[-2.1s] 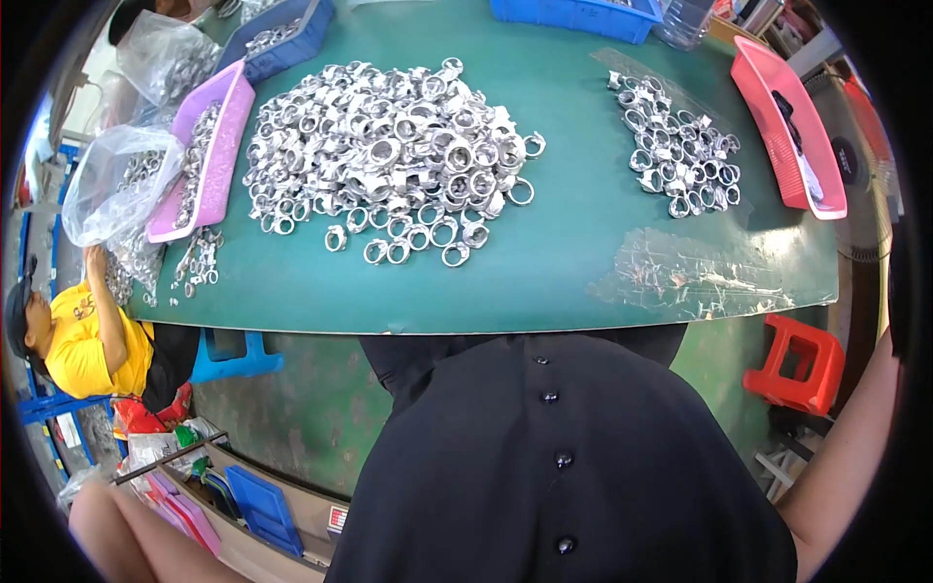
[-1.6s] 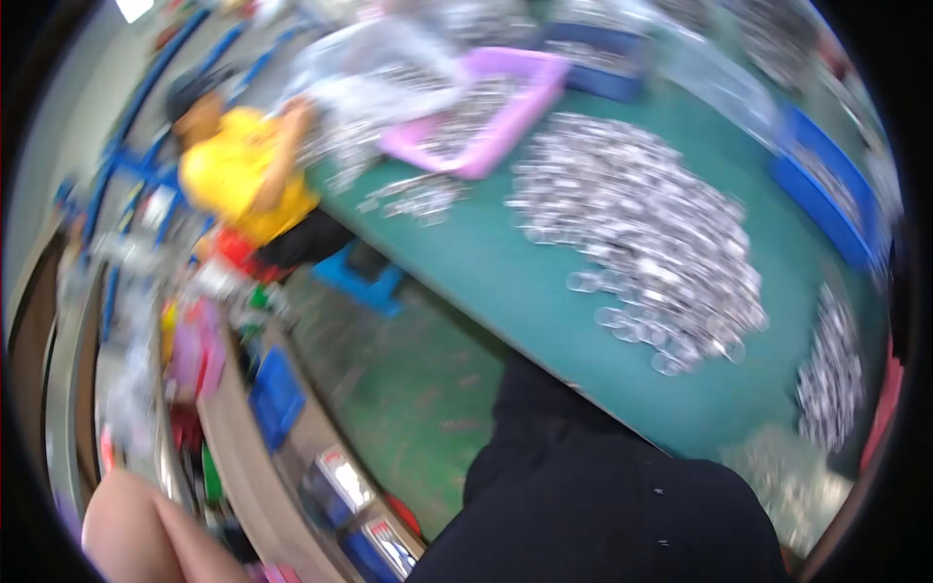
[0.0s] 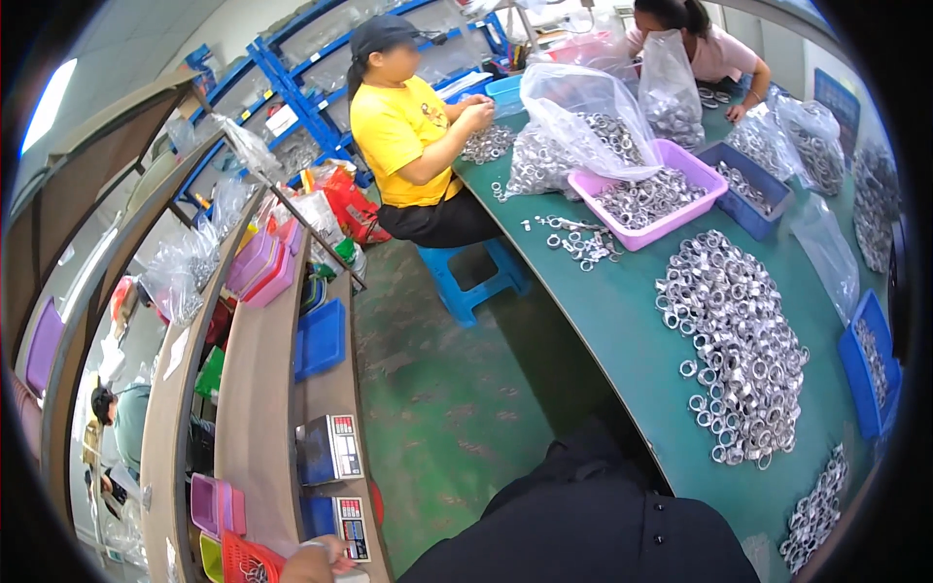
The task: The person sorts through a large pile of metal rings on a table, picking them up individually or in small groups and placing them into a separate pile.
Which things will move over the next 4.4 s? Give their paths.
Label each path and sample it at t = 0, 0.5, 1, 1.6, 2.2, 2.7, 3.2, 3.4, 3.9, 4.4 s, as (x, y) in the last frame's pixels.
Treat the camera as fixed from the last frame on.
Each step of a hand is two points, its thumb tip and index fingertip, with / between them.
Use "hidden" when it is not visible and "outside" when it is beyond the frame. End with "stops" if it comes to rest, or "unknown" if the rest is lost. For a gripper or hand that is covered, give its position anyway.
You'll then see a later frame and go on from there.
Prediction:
silver metal ring: (791, 442) (791, 442) (791, 442) (791, 442) (791, 442) (783, 449) (775, 455) (772, 458) (778, 466) (786, 468)
silver metal ring: (701, 448) (701, 448) (701, 448) (701, 448) (715, 455) (727, 461) (723, 472) stops
left hand: (355, 546)/(357, 559) (488, 475)/(489, 473) (463, 489)/(461, 492) (574, 390)/(581, 385) (679, 471)/(708, 462) (693, 483)/(731, 455) (702, 462)/(728, 441) (702, 474)/(736, 445) (701, 474)/(734, 444) (686, 468)/(718, 437)
right hand: (757, 434)/(765, 413) (765, 456)/(775, 436) (771, 474)/(781, 456) unknown

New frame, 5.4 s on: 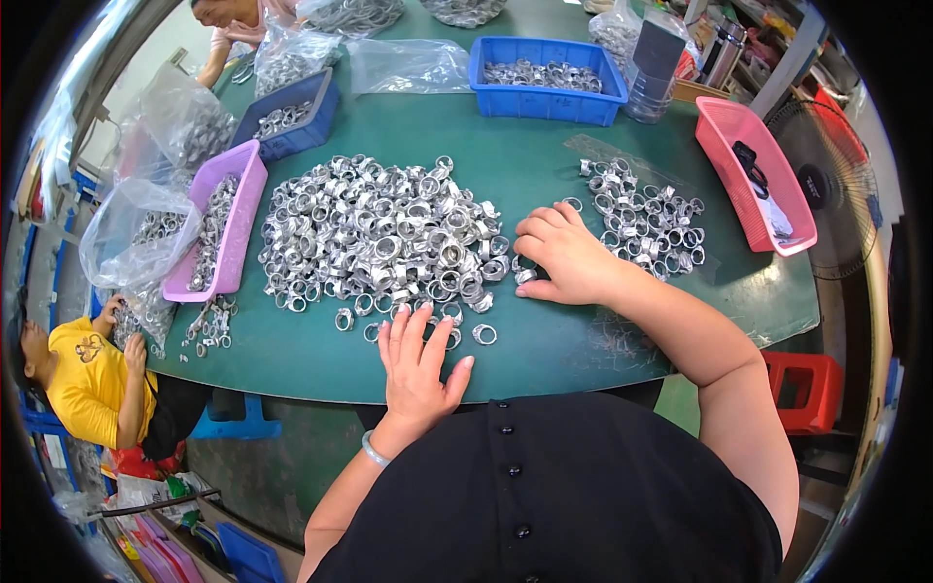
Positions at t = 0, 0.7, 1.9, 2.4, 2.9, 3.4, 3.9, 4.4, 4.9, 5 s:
silver metal ring: (525, 275) (558, 243) hidden hidden hidden hidden hidden hidden hidden hidden
silver metal ring: hidden (495, 268) (514, 282) (512, 305) hidden hidden hidden hidden hidden hidden
silver metal ring: hidden hidden hidden hidden (494, 255) (523, 249) hidden hidden hidden hidden
silver metal ring: hidden hidden hidden hidden hidden hidden (491, 230) (533, 223) hidden hidden
right hand: (525, 293)/(521, 249) (552, 256)/(550, 225) (531, 291)/(528, 273) (520, 313)/(508, 296) (576, 259)/(568, 247) (546, 264)/(536, 251) (495, 248)/(501, 231) (541, 231)/(546, 224) (483, 225)/(481, 202) (491, 218)/(489, 206)

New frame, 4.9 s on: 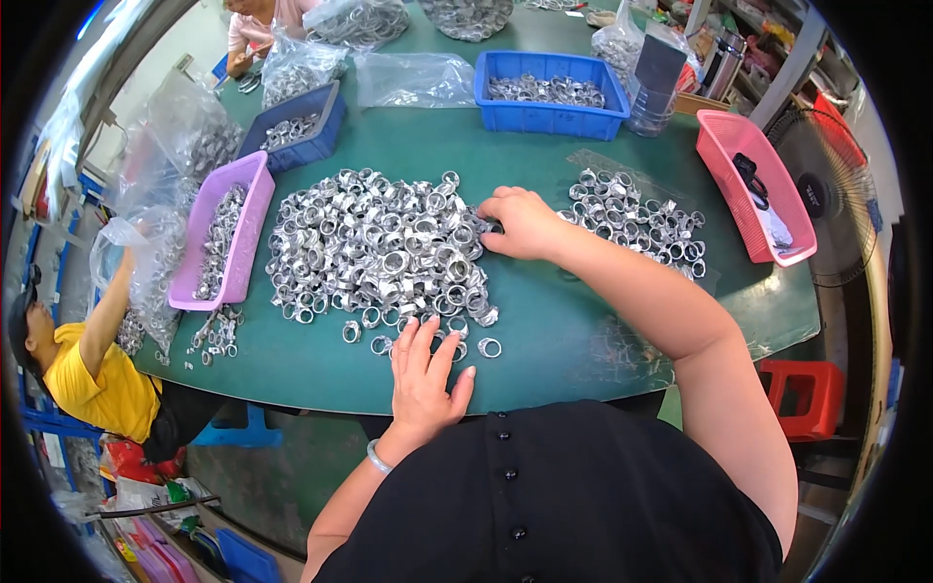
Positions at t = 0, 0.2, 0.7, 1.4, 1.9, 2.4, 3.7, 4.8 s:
silver metal ring: (488, 224) (499, 222) (504, 222) (532, 206) hidden hidden hidden hidden
silver metal ring: (450, 179) (450, 179) (450, 179) (450, 179) (450, 179) (453, 179) (496, 187) hidden
right hand: (486, 240)/(484, 217) (495, 233)/(493, 221) (503, 233)/(504, 219) (548, 218)/(530, 194) (557, 202)/(545, 192) (462, 191)/(448, 180) (502, 204)/(483, 180) (526, 197)/(494, 176)

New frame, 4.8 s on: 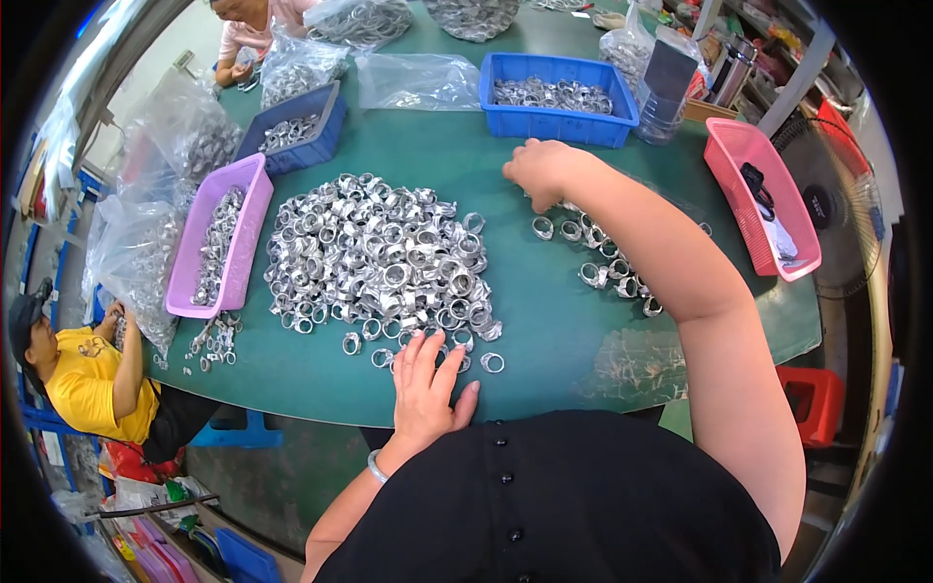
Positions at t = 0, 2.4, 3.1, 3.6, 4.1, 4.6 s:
silver metal ring: (474, 223) (489, 245) (528, 220) hidden hidden hidden
silver metal ring: hidden hidden (461, 234) (469, 239) (548, 221) hidden
right hand: (532, 205)/(500, 182) (504, 249)/(498, 237) (554, 228)/(548, 210) (468, 250)/(465, 230) (556, 227)/(556, 221) (547, 246)/(528, 229)

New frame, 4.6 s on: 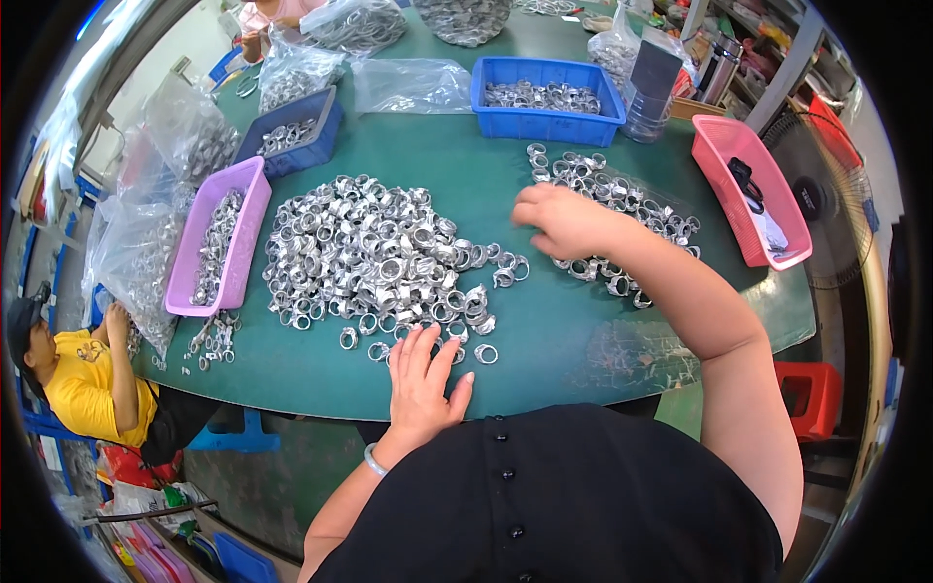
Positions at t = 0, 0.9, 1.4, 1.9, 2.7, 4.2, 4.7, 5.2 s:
silver metal ring: (503, 259) (505, 229) hidden hidden hidden hidden hidden hidden
silver metal ring: hidden hidden hidden (473, 256) (536, 237) (533, 213) hidden hidden
silver metal ring: hidden hidden hidden hidden hidden (476, 294) (523, 248) (519, 233)
right hand: (540, 241)/(520, 226) (510, 232)/(504, 229) (522, 273)/(512, 242) (514, 260)/(500, 228) (556, 239)/(540, 232) (500, 297)/(475, 280) (538, 246)/(528, 238) (487, 300)/(461, 293)

